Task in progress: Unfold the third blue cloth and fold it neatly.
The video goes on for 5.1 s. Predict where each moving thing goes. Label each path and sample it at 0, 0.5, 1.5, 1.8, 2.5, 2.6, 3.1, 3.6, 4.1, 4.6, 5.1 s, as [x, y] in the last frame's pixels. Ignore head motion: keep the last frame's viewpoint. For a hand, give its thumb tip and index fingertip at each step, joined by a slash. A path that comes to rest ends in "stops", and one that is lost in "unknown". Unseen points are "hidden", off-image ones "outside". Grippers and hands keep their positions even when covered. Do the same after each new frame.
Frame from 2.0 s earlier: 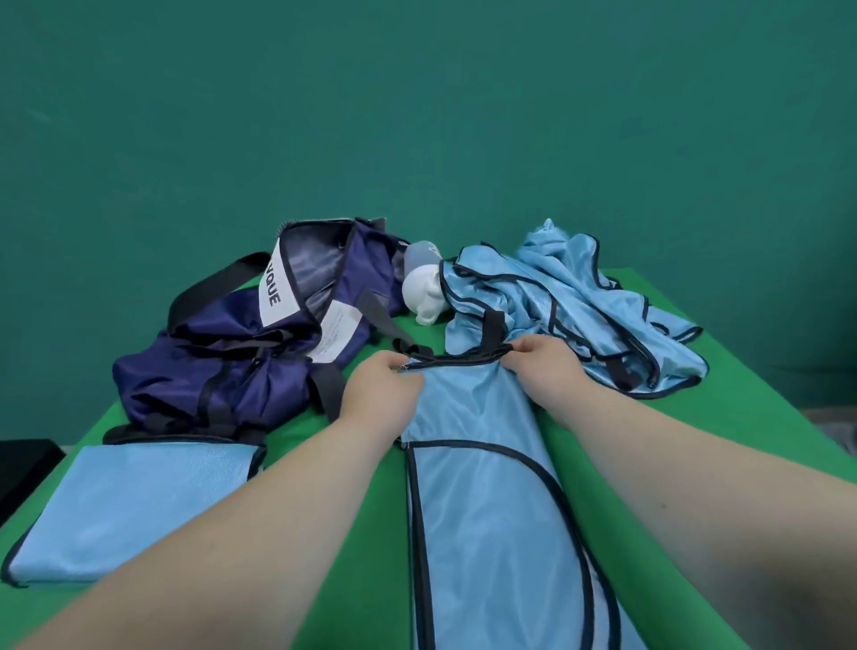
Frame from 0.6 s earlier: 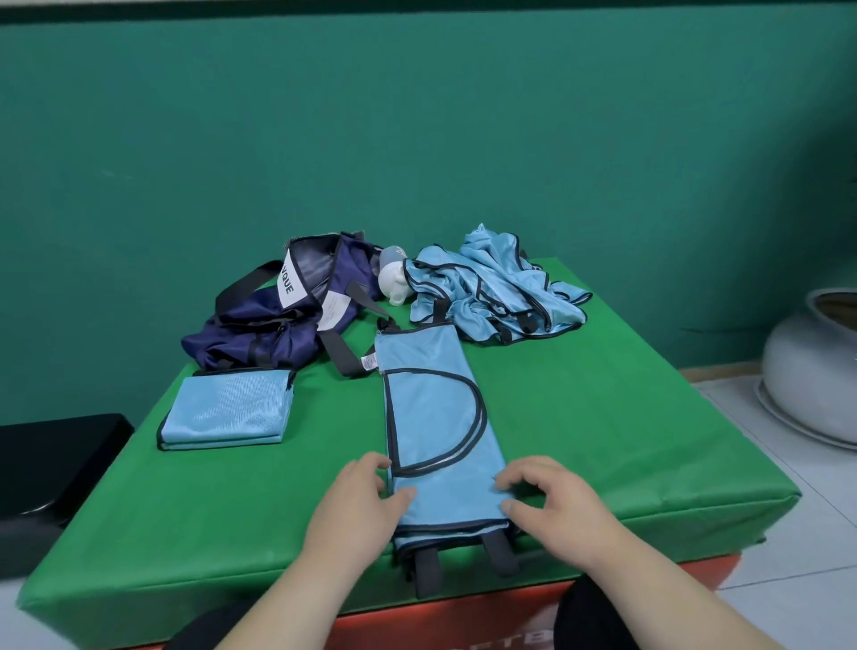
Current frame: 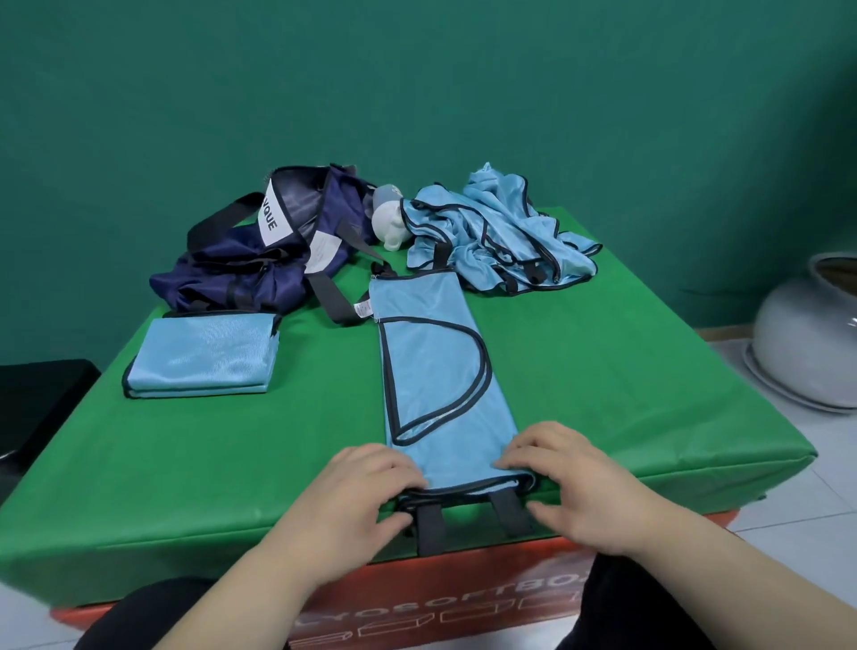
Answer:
light blue vest with black trim: [437, 386] [433, 377] [440, 392] [453, 427] [459, 468] [450, 449] [453, 404] [445, 388] [442, 398] [437, 418] [441, 407]
left hand: [414, 522]/[429, 486] [404, 476]/[426, 458] [409, 486]/[423, 453] [414, 531]/[432, 501] [418, 577]/[434, 533] [412, 536]/[428, 501] [394, 340]/[401, 338] [419, 363]/[421, 355] [433, 395]/[412, 330] [424, 420]/[406, 345] [412, 434]/[418, 391]
right hand: [529, 507]/[494, 461] [511, 460]/[499, 450] [520, 477]/[530, 463] [542, 523]/[549, 515] [545, 548]/[560, 535] [533, 518]/[550, 497] [470, 333]/[476, 335] [453, 339]/[463, 337] [445, 375]/[441, 330] [440, 396]/[439, 345] [485, 408]/[470, 381]

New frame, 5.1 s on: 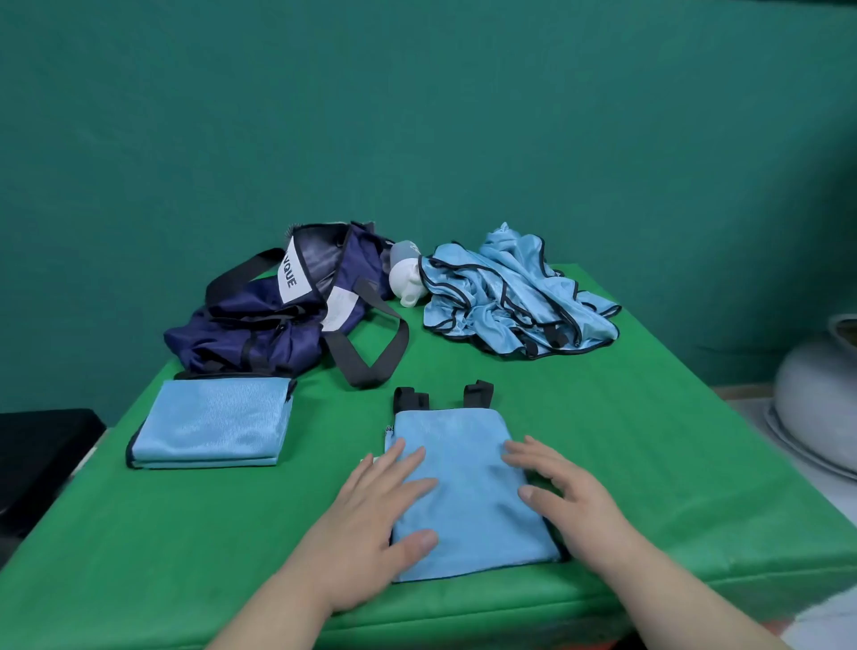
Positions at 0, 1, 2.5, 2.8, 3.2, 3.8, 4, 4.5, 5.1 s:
light blue vest with black trim: [466, 493] [458, 480] [442, 472] [443, 474] [447, 495] [457, 494] [451, 497] [443, 499] [446, 505]
left hand: [437, 531]/[440, 471] [413, 538]/[429, 522] [404, 437]/[392, 404] [402, 457]/[388, 409] [397, 460]/[393, 417] [449, 515]/[454, 494] [444, 517]/[444, 480] [421, 500]/[413, 435] [403, 475]/[408, 441]
right hand: [514, 495]/[497, 463] [510, 548]/[511, 510] [487, 447]/[497, 449] [491, 447]/[512, 465] [494, 460]/[510, 465] [487, 461]/[476, 454] [462, 479]/[453, 453] [465, 487]/[485, 431] [486, 482]/[477, 442]

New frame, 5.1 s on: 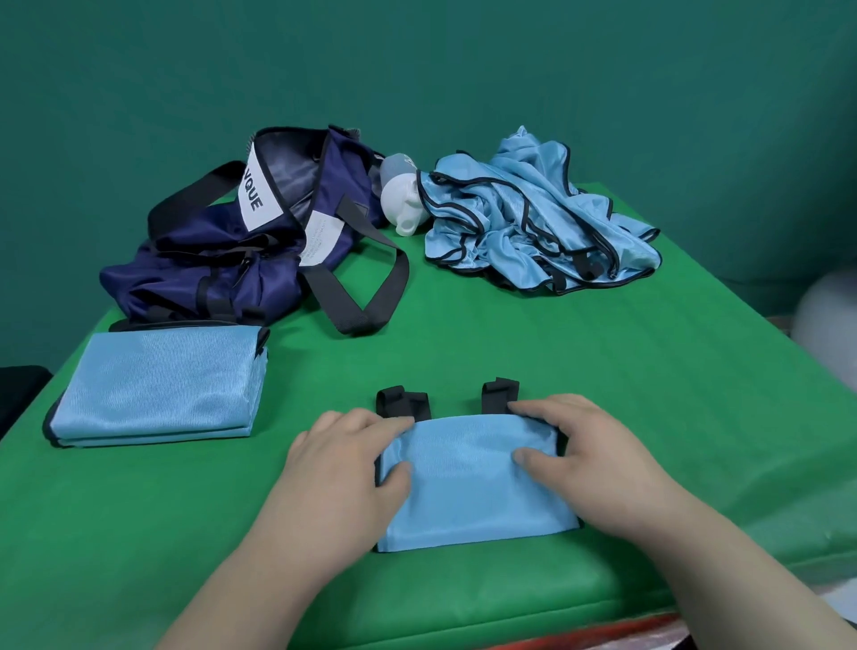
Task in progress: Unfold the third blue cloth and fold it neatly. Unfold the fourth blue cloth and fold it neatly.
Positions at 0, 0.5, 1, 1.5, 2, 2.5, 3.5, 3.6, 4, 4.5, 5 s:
light blue vest with black trim: [469, 480] [473, 501] [467, 486] [450, 484] [249, 401] [226, 360] [230, 376] [229, 374] [189, 365] stops
left hand: [414, 448]/[417, 402] [401, 482]/[409, 454] [395, 468]/[406, 431] [360, 470]/[366, 432] [64, 387]/[82, 350] [95, 335]/[115, 314] [129, 376]/[142, 320] [130, 373]/[137, 317] [198, 382]/[193, 300] [441, 347]/[418, 282] [486, 302]/[468, 274]
right hand: [518, 450]/[504, 400] [527, 466]/[506, 431] [525, 456]/[511, 412] [514, 450]/[522, 425] [262, 358]/[256, 336] [229, 321]/[230, 315] [186, 377]/[207, 318] [190, 372]/[206, 310] [298, 334]/[319, 279] [510, 299]/[522, 253] [585, 231]/[598, 201]

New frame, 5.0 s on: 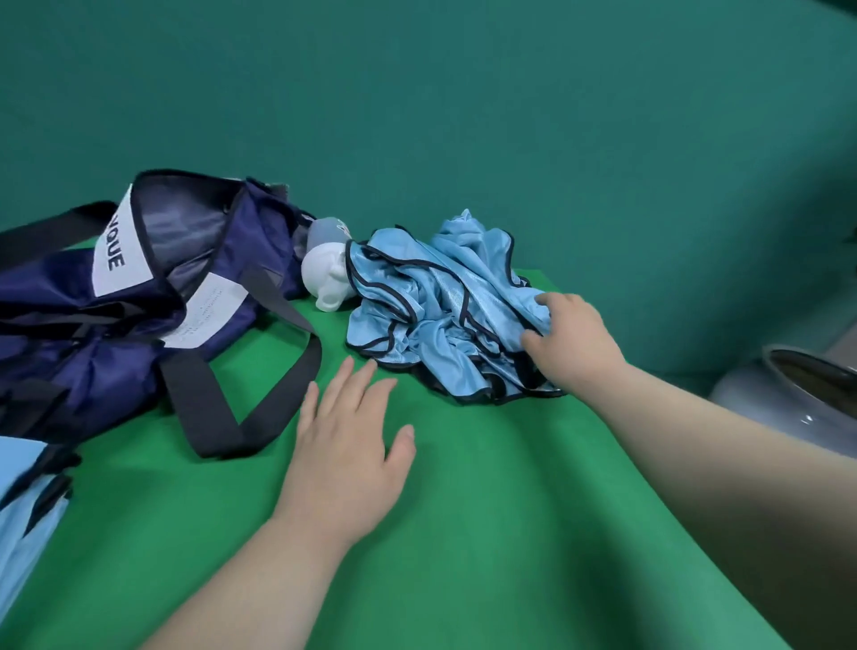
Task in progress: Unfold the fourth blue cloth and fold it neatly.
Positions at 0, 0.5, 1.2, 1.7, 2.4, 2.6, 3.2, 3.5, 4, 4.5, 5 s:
light blue vest with black trim: [498, 298] [512, 287] [521, 330] [494, 411] [478, 475] [459, 556] outside outside outside [443, 636] [500, 640]
left hand: [408, 426]/[392, 378] [406, 431]/[398, 392] [413, 437]/[407, 407] [425, 446]/[415, 421] [381, 551]/[417, 509] outside outside outside/[306, 649] outside/[404, 599] outside/[398, 599] unknown
right hand: [528, 334]/[542, 301] [564, 285]/[565, 290] [520, 419]/[534, 427] [482, 487]/[493, 498] [508, 507]/[500, 453] [494, 621]/[478, 541] outside outside/[460, 619] [572, 584]/[533, 569] [507, 513]/[507, 522] unknown

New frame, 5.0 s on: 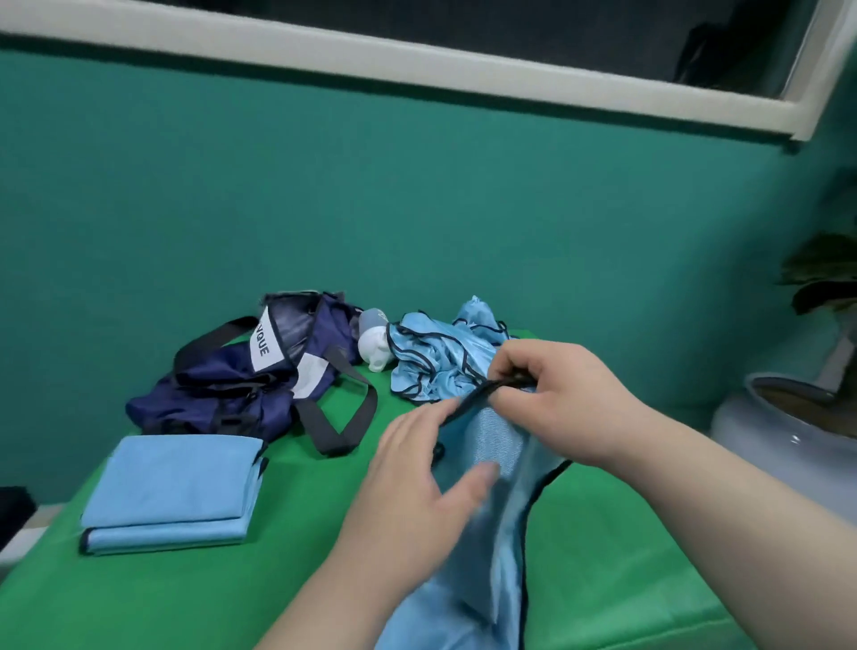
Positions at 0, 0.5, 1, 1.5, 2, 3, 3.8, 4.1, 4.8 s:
light blue vest with black trim: [485, 523] [584, 582] outside outside hidden hidden [528, 611] [476, 446] [479, 112]
left hand: [496, 468]/[470, 400] [475, 425]/[495, 435] [406, 211]/[404, 258] unknown
right hand: [496, 396]/[499, 398] [615, 366]/[616, 362] [792, 235]/[825, 243] outside outside outside [856, 272]/outside [691, 259]/[685, 256] outside

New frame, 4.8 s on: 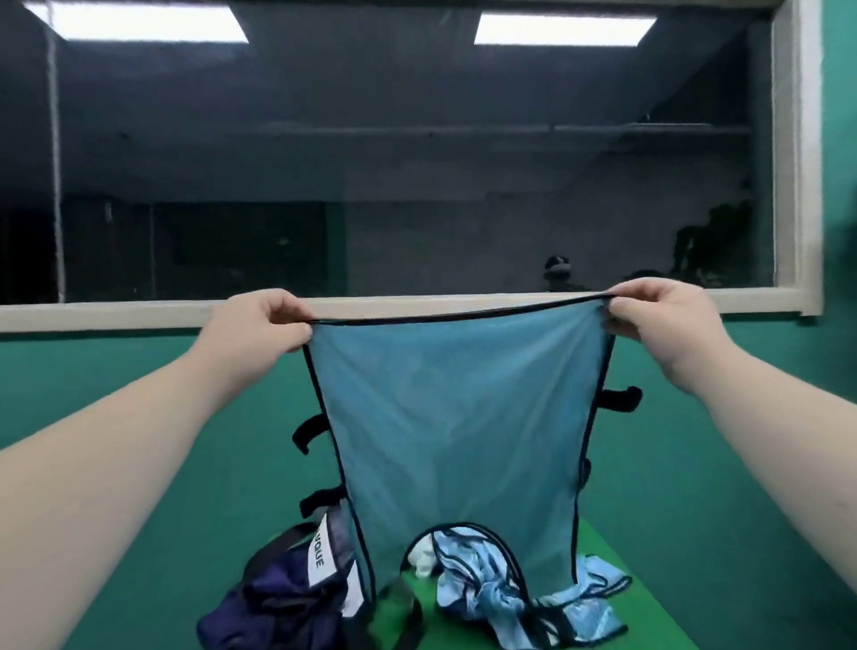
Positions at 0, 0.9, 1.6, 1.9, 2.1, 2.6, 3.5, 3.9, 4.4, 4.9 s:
light blue vest with black trim: [462, 436] outside outside outside outside outside outside outside outside outside
left hand: [305, 333]/[313, 325] outside outside outside outside outside outside/[395, 635] outside outside outside
right hand: [609, 308]/[603, 301] outside outside outside outside outside outside outside outside outside

